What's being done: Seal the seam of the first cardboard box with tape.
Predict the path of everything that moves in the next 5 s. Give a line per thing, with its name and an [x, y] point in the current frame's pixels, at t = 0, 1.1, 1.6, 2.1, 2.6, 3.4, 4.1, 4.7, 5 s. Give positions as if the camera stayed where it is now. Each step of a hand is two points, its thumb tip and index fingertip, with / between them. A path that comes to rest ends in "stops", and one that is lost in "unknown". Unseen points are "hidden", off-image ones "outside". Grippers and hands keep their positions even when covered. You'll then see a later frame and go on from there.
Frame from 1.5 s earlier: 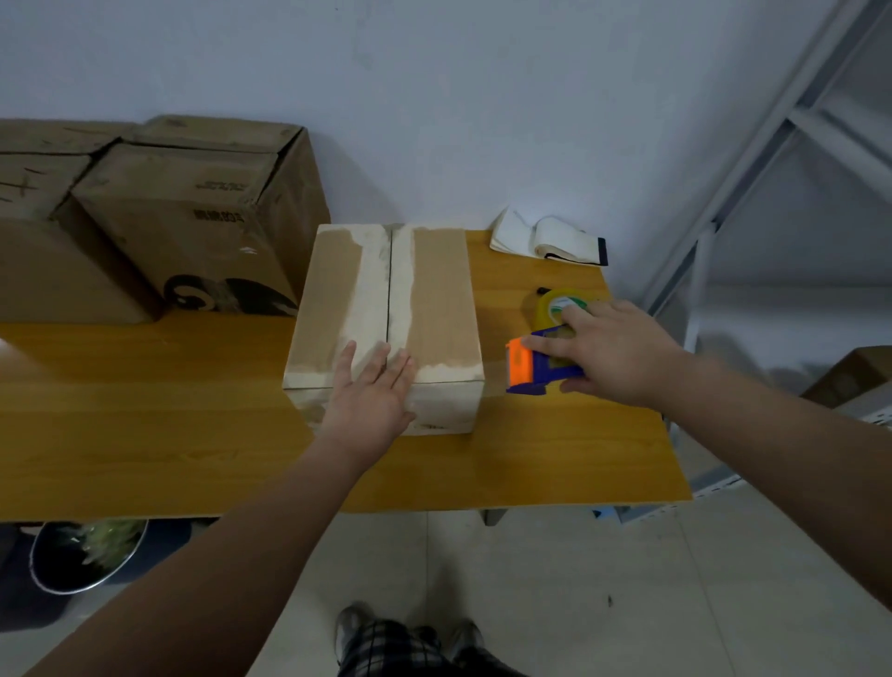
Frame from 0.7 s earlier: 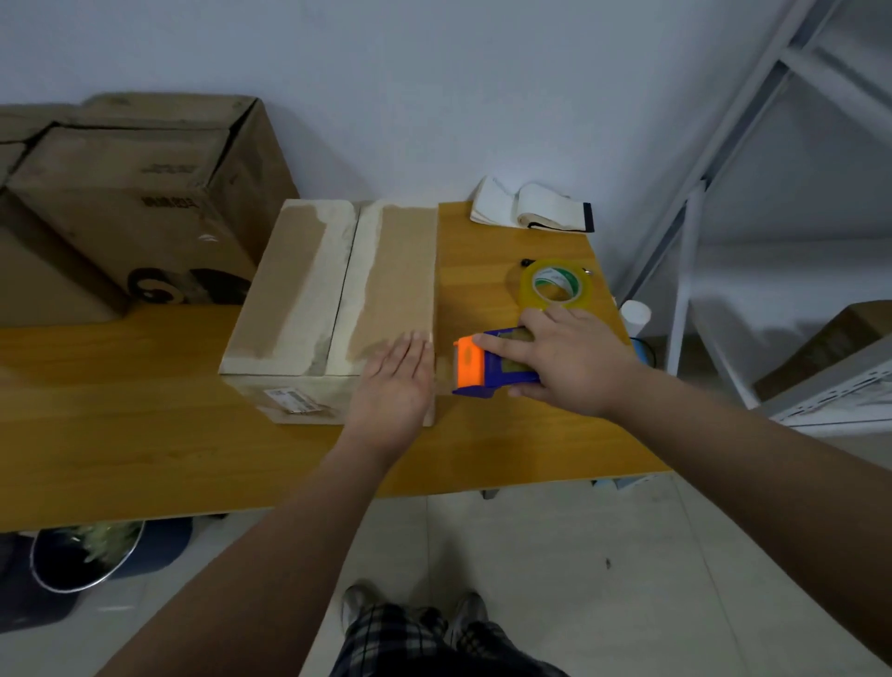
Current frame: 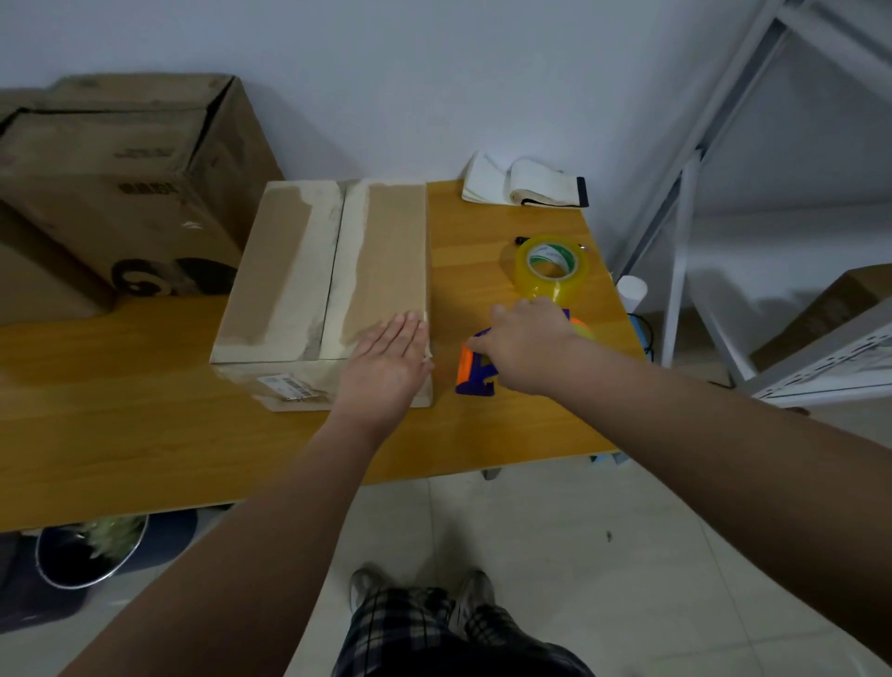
left hand: [432, 354]/[422, 310] [438, 353]/[420, 312] [447, 366]/[422, 311] [384, 386]/[376, 324] [368, 391]/[368, 325] [367, 395]/[370, 326] [373, 397]/[365, 333] [224, 401]/[218, 343] [246, 336]/[263, 306]
right hand: [498, 362]/[471, 337] [489, 356]/[504, 321] [451, 352]/[452, 348] [437, 370]/[452, 361] [432, 377]/[424, 362] [415, 370]/[435, 376] [369, 407]/[372, 338] [357, 390]/[382, 338] [238, 338]/[253, 296]

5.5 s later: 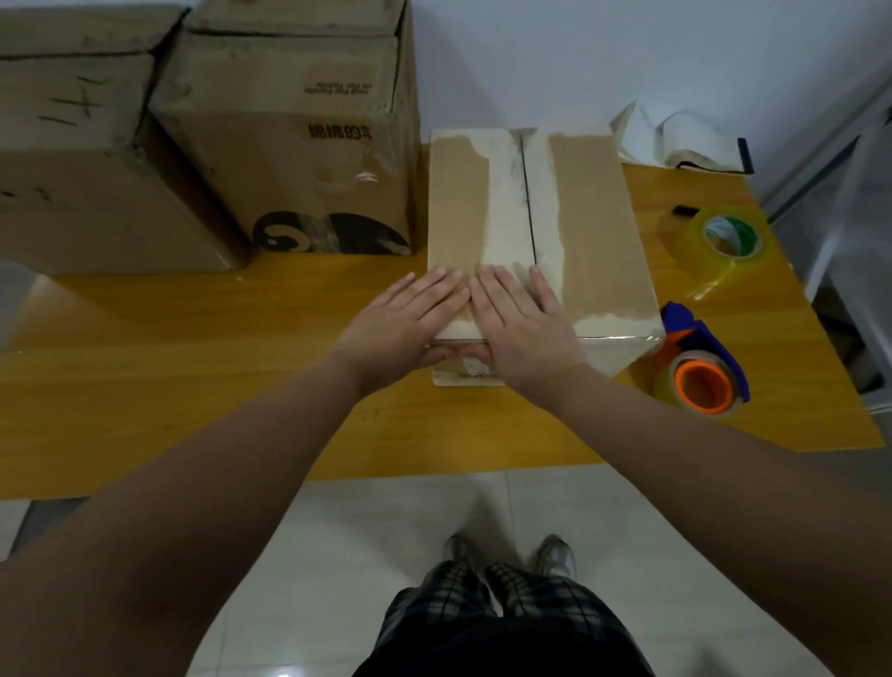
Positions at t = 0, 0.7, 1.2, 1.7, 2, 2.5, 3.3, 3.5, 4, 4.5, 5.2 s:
cardboard box with pale torn stripe: [534, 248] [534, 248] [534, 248] [534, 248] [534, 248] [557, 283] [489, 360] [502, 340] [522, 306] [557, 243] [557, 243]
blue and orange tape dispenser: [700, 363] [700, 363] [700, 363] [700, 363] [700, 363] [700, 363] [700, 363] [700, 363] [700, 363] [697, 356] [811, 262]
left hand: [450, 349]/[462, 286] [547, 345]/[542, 271] [547, 354]/[538, 275] [624, 328]/[610, 275] [480, 342]/[479, 295] [524, 389]/[568, 353] [468, 506]/[464, 400] [482, 515]/[501, 410] [505, 397]/[536, 351] [552, 326]/[592, 272] [670, 267]/[625, 298]
right hand: [466, 346]/[484, 285] [559, 348]/[569, 282] [619, 359]/[605, 289] [660, 271]/[625, 283] [658, 266]/[626, 288] [694, 300]/[748, 295] [648, 324]/[662, 315] [595, 343]/[636, 332] [618, 313]/[625, 289] [705, 350]/[717, 305] [809, 286]/[853, 234]

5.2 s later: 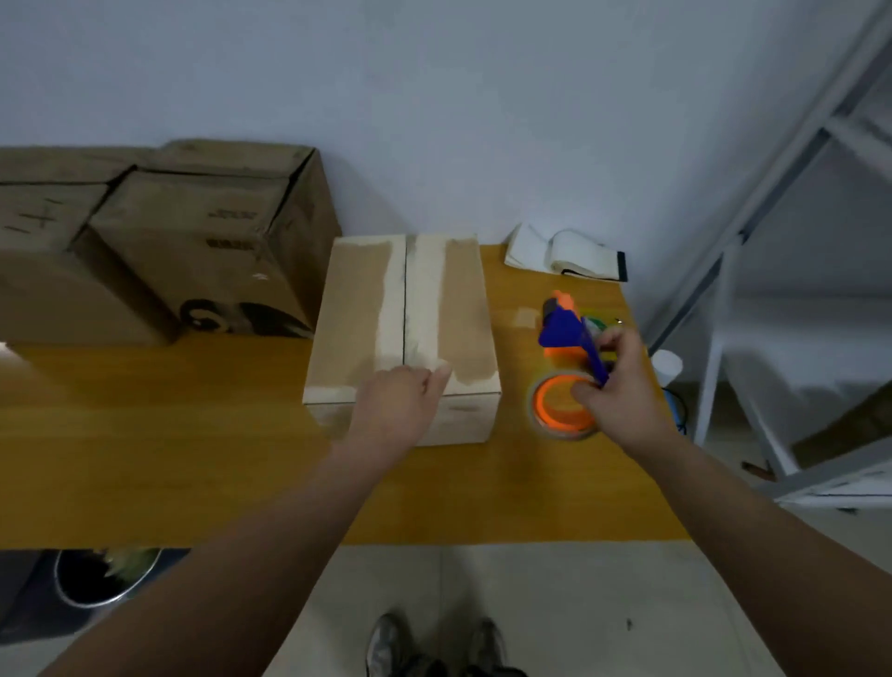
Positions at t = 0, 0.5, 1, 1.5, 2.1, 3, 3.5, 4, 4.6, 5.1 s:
blue and orange tape dispenser: [567, 363] [456, 338] [384, 382] [363, 391] [346, 395] [349, 399] [348, 400] [352, 397] [356, 390] [354, 389]
left hand: [446, 362]/[435, 386] [396, 292]/[405, 319] [290, 362]/[294, 373] [266, 391]/[245, 403] [265, 396]/[248, 406] [308, 398]/[302, 442] [269, 435]/[249, 382] [307, 429]/[320, 368] [335, 414]/[339, 359] [323, 426]/[336, 380]
right hand: [576, 382]/[592, 342] [479, 359]/[466, 272] [390, 416]/[394, 323] [382, 405]/[359, 358] [360, 409]/[344, 357] [362, 414]/[350, 364] [366, 412]/[350, 365] [362, 410]/[352, 366] [369, 403]/[350, 360] [367, 402]/[351, 360]

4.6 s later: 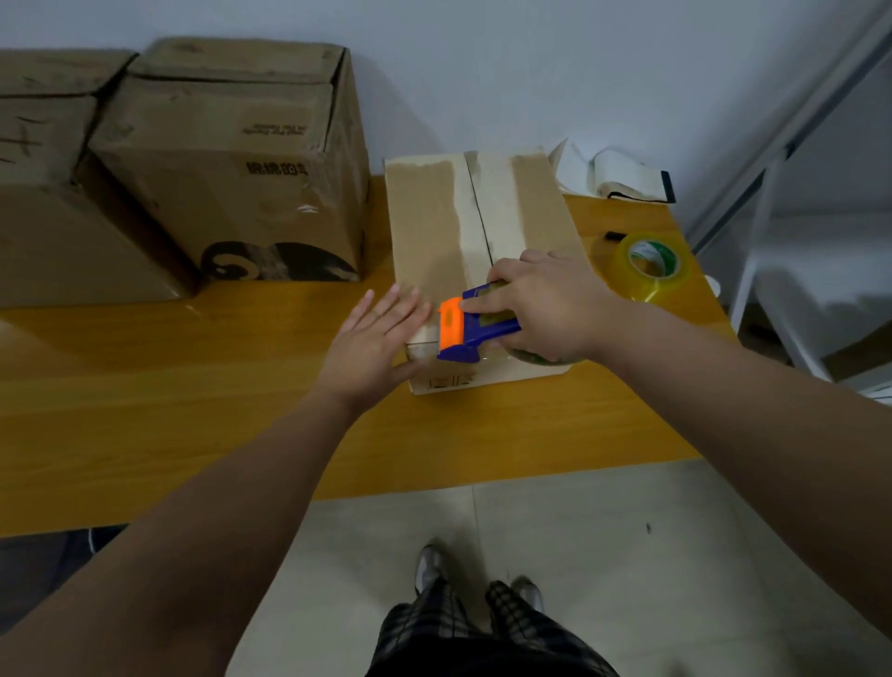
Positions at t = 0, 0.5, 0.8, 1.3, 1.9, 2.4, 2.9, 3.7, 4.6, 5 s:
blue and orange tape dispenser: [482, 325] [477, 324] [476, 323] [613, 297] [614, 305] [629, 302] [726, 288] [741, 284] [719, 273] [760, 263]
left hand: [426, 357]/[426, 295] [418, 370]/[427, 319] [416, 340]/[427, 299] [414, 336]/[421, 300] [424, 339]/[420, 297] [532, 346]/[532, 285] [532, 342]/[520, 295] [602, 318]/[585, 265] [598, 315]/[555, 264] [580, 299]/[559, 259]
right hand: [485, 339]/[454, 294] [483, 339]/[455, 295] [484, 342]/[449, 290] [596, 317]/[559, 270] [581, 322]/[547, 280] [589, 326]/[553, 281] [681, 319]/[642, 269] [683, 314]/[650, 261] [650, 309]/[620, 256] [699, 304]/[664, 250]

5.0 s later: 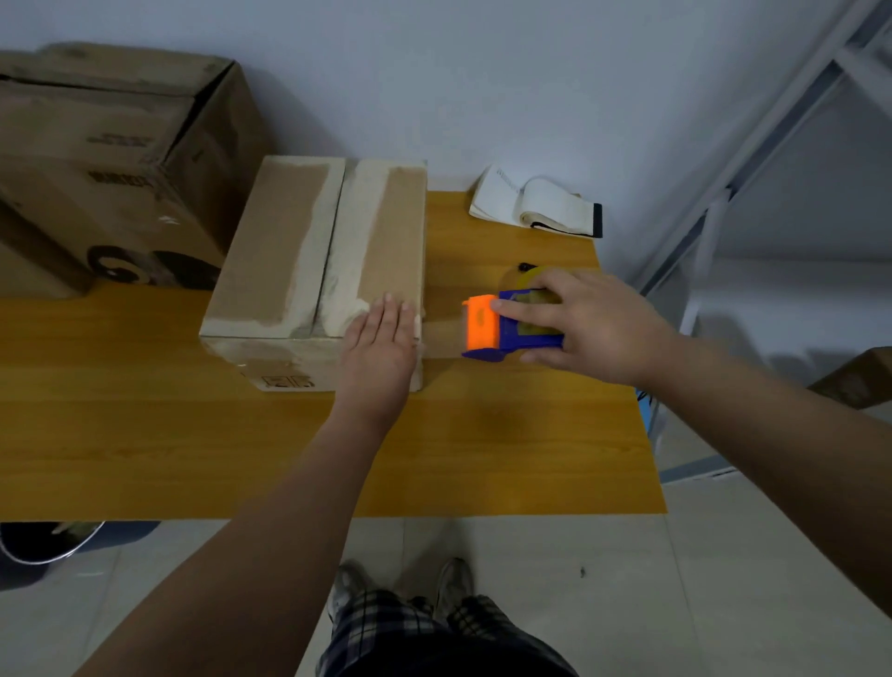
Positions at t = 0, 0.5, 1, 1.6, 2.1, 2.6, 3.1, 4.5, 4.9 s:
blue and orange tape dispenser: [511, 325] [505, 345] [474, 364] [490, 372] [513, 378] [520, 392] stops
left hand: [419, 337]/[404, 293] [419, 341]/[404, 295] [416, 344]/[404, 297] [416, 343]/[404, 297] [423, 343]/[404, 294] [438, 349]/[404, 295] [400, 364]/[384, 297] [387, 376]/[376, 303] [389, 375]/[379, 300]
right hand: [522, 356]/[493, 295] [506, 364]/[477, 321] [476, 368]/[459, 344] [472, 376]/[466, 349] [487, 369]/[494, 328] [470, 324]/[472, 330] [439, 344]/[453, 339] [404, 361]/[415, 363] [399, 345]/[425, 354]

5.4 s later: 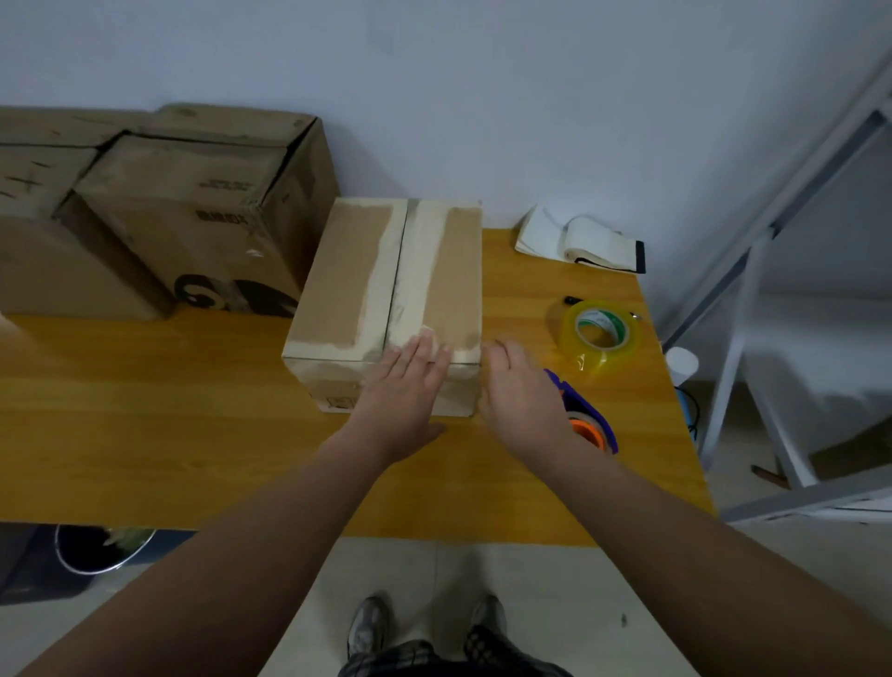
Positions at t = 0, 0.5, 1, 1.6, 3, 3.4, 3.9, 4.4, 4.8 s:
cardboard box with pale torn stripe: [392, 297] [392, 297] [392, 297] [392, 297] [392, 297] [392, 297] [392, 297] [408, 284] [419, 254]
left hand: [453, 415]/[450, 335] [333, 393]/[331, 333] [279, 356]/[299, 321] [315, 364]/[338, 319] [444, 380]/[431, 323] [439, 375]/[441, 322] [301, 365]/[321, 323] [371, 365]/[387, 331] [387, 305]/[410, 272]
right hand: [487, 381]/[483, 338] [464, 405]/[463, 344] [443, 400]/[449, 353] [329, 359]/[363, 316] [469, 327]/[489, 298] [476, 323]/[470, 328] [475, 322]/[472, 349] [413, 334]/[448, 341] [485, 304]/[492, 301]

